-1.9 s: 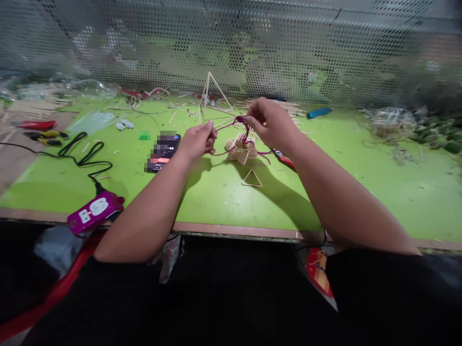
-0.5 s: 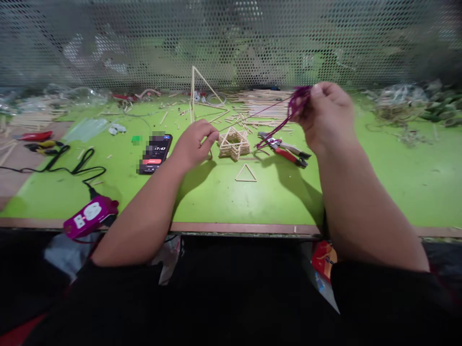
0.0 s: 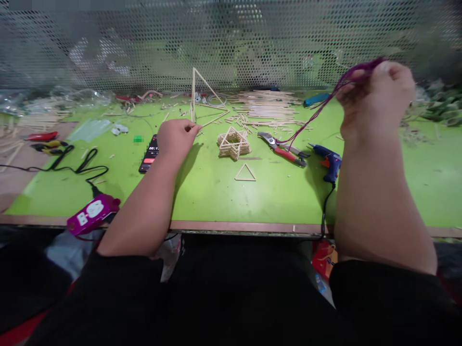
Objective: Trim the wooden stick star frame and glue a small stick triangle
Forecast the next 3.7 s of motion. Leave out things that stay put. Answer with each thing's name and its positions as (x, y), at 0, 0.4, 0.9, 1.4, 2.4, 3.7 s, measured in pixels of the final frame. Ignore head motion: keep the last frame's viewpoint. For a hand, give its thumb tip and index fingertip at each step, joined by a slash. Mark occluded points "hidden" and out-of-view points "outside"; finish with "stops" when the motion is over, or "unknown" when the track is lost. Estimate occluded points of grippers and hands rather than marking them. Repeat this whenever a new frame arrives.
purple yarn: (354, 76) (291, 108) (280, 126) (305, 92) (277, 131) (301, 135)
left hand: (201, 125)/(197, 132) (203, 115)/(204, 127) (272, 131)/(274, 128) (289, 75)/(259, 102) (259, 122)/(237, 138) (223, 172)/(224, 175)
right hand: (379, 47)/(367, 75) (294, 101)/(301, 105) (292, 114)/(297, 116) (316, 77)/(319, 88) (266, 123)/(273, 134) (333, 120)/(337, 123)

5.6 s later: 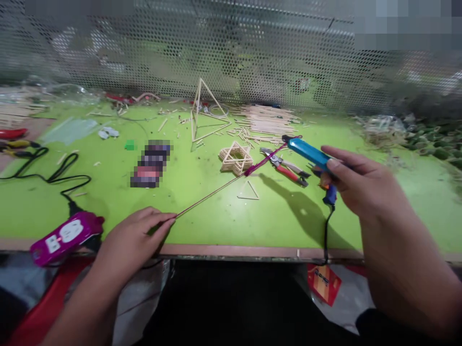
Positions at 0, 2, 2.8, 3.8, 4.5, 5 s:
purple yarn: (250, 170) (231, 185) (230, 185) stops
left hand: (173, 221)/(175, 220) (207, 240)/(211, 212) (224, 224)/(222, 200) (223, 224)/(221, 197) (225, 226)/(222, 200) (220, 227)/(217, 203)

